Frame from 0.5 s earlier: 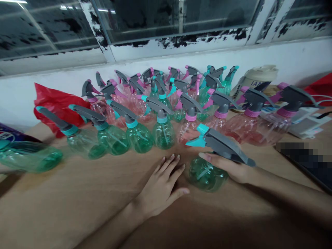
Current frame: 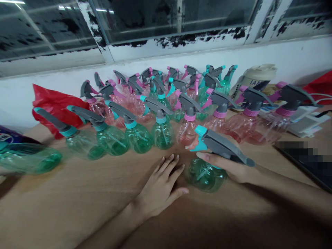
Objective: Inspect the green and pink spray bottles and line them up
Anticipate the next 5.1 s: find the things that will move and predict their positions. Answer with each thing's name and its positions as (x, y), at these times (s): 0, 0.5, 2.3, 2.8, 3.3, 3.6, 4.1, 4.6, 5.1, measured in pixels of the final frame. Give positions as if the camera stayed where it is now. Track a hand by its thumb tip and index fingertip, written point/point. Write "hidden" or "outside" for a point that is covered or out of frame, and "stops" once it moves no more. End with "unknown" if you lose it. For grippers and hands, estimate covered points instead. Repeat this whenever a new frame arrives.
green spray bottle with grey and teal trigger: (210, 165) (211, 164) (211, 165) (211, 165) (211, 165) (212, 165) (212, 165) (154, 185) (97, 205)
left hand: (189, 192)/(184, 166) (188, 192)/(184, 167) (188, 191)/(184, 166) (188, 191)/(184, 166) (188, 191)/(184, 167) (188, 191)/(185, 166) (188, 190)/(185, 166) (185, 194)/(181, 164) (116, 219)/(99, 187)
right hand: (200, 156)/(191, 152) (199, 155)/(199, 156) (200, 156)/(189, 144) (200, 157)/(189, 146) (199, 156)/(188, 144) (200, 155)/(196, 153) (199, 156)/(189, 138) unknown

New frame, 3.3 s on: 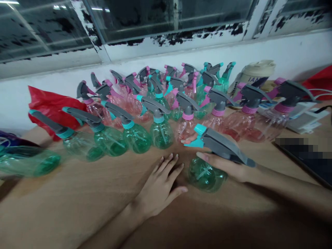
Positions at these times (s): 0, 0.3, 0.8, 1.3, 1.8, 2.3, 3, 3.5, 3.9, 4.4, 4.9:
green spray bottle with grey and teal trigger: (210, 165) (210, 165) (210, 164) (154, 185) (99, 204) (33, 194) (49, 161) (47, 154) stops
green spray bottle with grey and teal trigger: (78, 142) (78, 142) (78, 142) (78, 142) (78, 142) (78, 142) (80, 150) (73, 160) (100, 200) (178, 177) (207, 172)
left hand: (187, 190)/(183, 166) (187, 190)/(184, 166) (187, 189)/(184, 165) (184, 194)/(180, 164) (115, 220)/(97, 189) (30, 206)/(16, 194) (49, 167)/(34, 158) (31, 181)/(13, 174) (110, 224)/(94, 192) (184, 210)/(167, 179) (209, 207)/(190, 160)
right hand: (197, 155)/(186, 144) (198, 155)/(194, 152) (197, 155)/(187, 137) unknown

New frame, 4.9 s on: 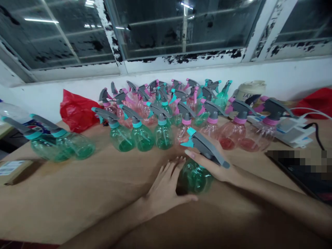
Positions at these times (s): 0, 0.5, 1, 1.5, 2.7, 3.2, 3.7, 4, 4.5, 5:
left hand: (199, 201)/(186, 159) (192, 199)/(184, 158) (190, 197)/(183, 161) (191, 196)/(184, 163) unknown
right hand: (188, 153)/(185, 146) (186, 150)/(184, 151) (185, 152)/(180, 146) (188, 150)/(185, 148) (188, 154)/(185, 148) (189, 155)/(185, 145) (190, 153)/(188, 151) (189, 156)/(185, 138) (189, 156)/(184, 141) (189, 153)/(185, 147)

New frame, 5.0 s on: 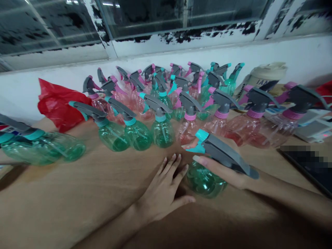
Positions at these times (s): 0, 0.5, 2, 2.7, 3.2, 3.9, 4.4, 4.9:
green spray bottle with grey and teal trigger: (209, 170) (210, 171) (212, 170) (210, 171) (158, 191) (81, 175) (83, 152) (81, 146)
green spray bottle with grey and teal trigger: (110, 131) (110, 131) (110, 131) (110, 131) (110, 131) (110, 131) (109, 138) (111, 138)
left hand: (195, 202)/(188, 167) (195, 202)/(188, 167) (196, 202)/(189, 166) (196, 210)/(190, 163) (174, 212)/(159, 169) (82, 189)/(67, 168) (83, 162)/(69, 151) (82, 153)/(68, 141)
right hand: (196, 160)/(190, 152) (196, 163)/(192, 156) (194, 160)/(196, 157) (197, 165)/(187, 145) (133, 192)/(132, 162) (11, 162)/(27, 153) (75, 123)/(87, 109) (84, 122)/(84, 109)

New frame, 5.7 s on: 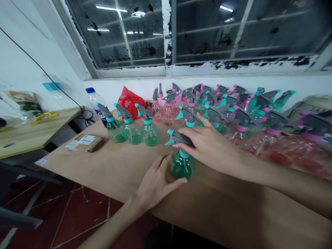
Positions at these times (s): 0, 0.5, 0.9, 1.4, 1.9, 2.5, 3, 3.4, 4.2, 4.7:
green spray bottle with grey and teal trigger: (183, 159) (222, 170) (247, 173) (254, 167) (254, 167) (251, 167) (253, 166) stops
left hand: (185, 179)/(174, 154) (236, 193)/(219, 163) (258, 202)/(240, 162) (238, 197)/(225, 160) (239, 196)/(230, 161) (237, 196)/(226, 162) (236, 194)/(227, 160) (234, 194)/(227, 161) unknown
right hand: (177, 144)/(178, 140) (244, 182)/(233, 143) (256, 156)/(248, 145) (256, 148)/(251, 145) (256, 149)/(245, 143) (251, 150)/(243, 147) (251, 148)/(240, 140) (254, 148)/(250, 150) (251, 149)/(242, 139) (254, 149)/(244, 146)

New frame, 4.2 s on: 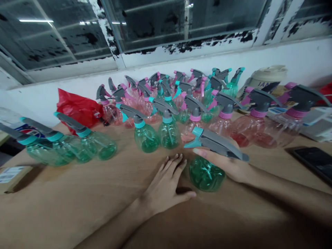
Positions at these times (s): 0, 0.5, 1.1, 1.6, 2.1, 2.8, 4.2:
right hand: (194, 153)/(186, 141) (196, 153)/(189, 149) (199, 152)/(193, 152) (196, 149)/(200, 153) (195, 153)/(184, 143) (195, 150)/(196, 151) (195, 151)/(192, 150)

